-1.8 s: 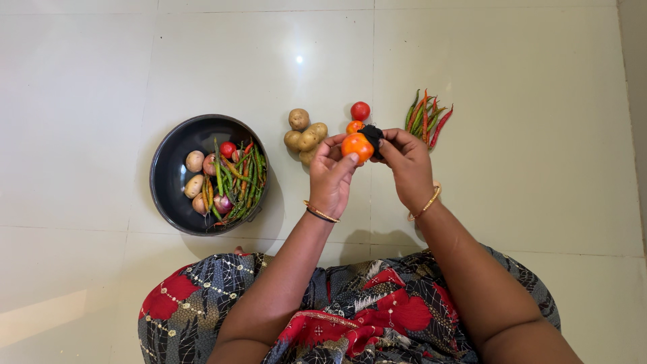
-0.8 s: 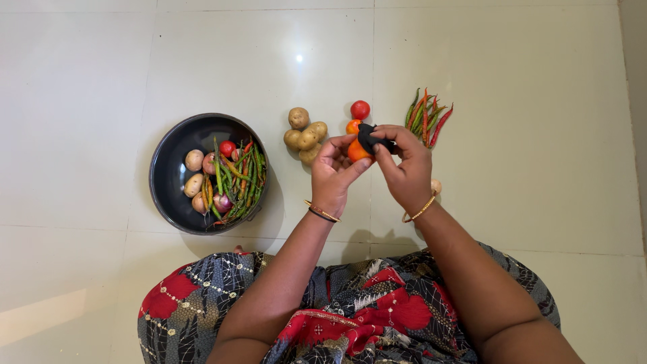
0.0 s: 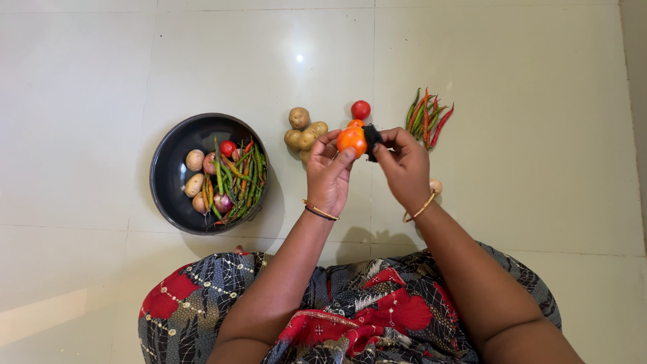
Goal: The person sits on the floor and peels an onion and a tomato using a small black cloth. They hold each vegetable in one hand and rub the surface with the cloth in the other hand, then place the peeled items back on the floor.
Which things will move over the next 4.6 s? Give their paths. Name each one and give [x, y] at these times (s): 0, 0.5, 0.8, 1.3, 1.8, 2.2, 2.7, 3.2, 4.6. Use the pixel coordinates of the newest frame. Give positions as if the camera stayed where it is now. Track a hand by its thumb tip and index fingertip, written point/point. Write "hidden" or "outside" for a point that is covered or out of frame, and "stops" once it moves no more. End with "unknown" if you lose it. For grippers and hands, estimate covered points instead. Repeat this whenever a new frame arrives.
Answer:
orange tomato: [352, 143] [354, 145] [364, 153] [360, 144] [349, 140] [359, 146] [350, 141] [360, 150] [350, 143]
left hand: [350, 151]/[338, 132] [358, 155]/[346, 135] [368, 164]/[357, 140] [355, 155]/[348, 132] [354, 151]/[342, 123] [363, 161]/[352, 126] [350, 152]/[340, 126] [359, 165]/[346, 126] [353, 155]/[338, 132]

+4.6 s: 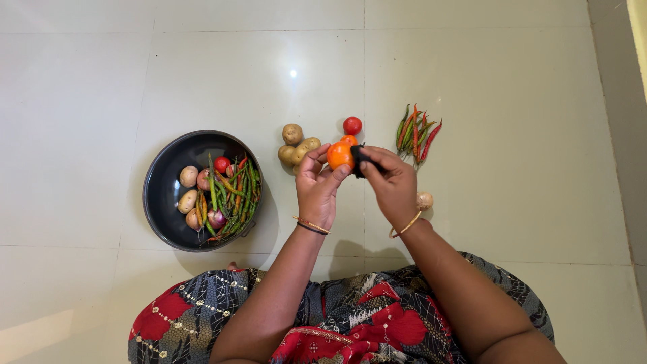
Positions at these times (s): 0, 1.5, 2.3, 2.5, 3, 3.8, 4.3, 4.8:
orange tomato: [342, 157] [351, 160] [350, 161] [347, 162] [355, 164] [362, 166] [348, 160] [359, 163]
small black cloth: [360, 160] [367, 154] [362, 155] [356, 157] [367, 153] [371, 148] [363, 155] [371, 147]
left hand: [345, 168]/[330, 146] [348, 170]/[341, 147] [351, 168]/[342, 150] [354, 170]/[342, 150] [359, 176]/[346, 153] [368, 180]/[355, 153] [357, 171]/[341, 148] [364, 178]/[350, 150]
right hand: [364, 163]/[360, 150] [374, 154]/[365, 144] [369, 159]/[362, 146] [365, 165]/[359, 151] [378, 155]/[367, 146] [382, 150]/[369, 149] [367, 163]/[367, 154] [380, 151]/[371, 147]

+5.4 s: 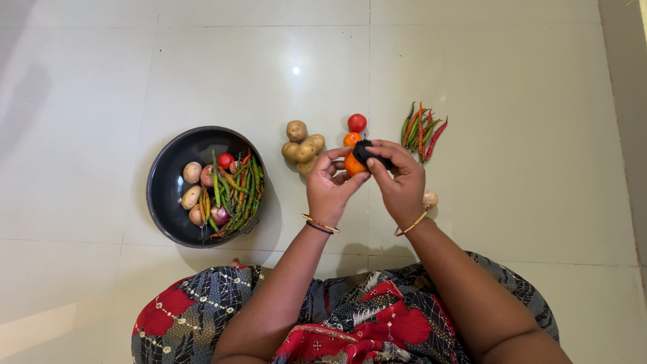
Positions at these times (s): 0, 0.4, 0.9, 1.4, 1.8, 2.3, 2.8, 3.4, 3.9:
orange tomato: [357, 163] [366, 163] [356, 160] [358, 158] [353, 159] [364, 159] [347, 153] [365, 165] [375, 138]
small black cloth: [368, 154] [376, 148] [369, 152] [373, 147] [366, 155] [377, 145] [377, 150] [422, 126] [419, 129]
left hand: [365, 174]/[352, 150] [367, 176]/[356, 151] [364, 172]/[352, 147] [358, 167]/[346, 146] [360, 169]/[347, 148] [366, 174]/[354, 149] [354, 165]/[333, 139] [373, 172]/[358, 156] [380, 145]/[372, 129]
right hand: [371, 160]/[369, 150] [386, 148]/[377, 144] [374, 157]/[370, 148] [382, 150]/[374, 144] [369, 163]/[368, 152] [388, 148]/[378, 146] [389, 146]/[385, 151] [437, 124]/[430, 127] [434, 127]/[425, 127]

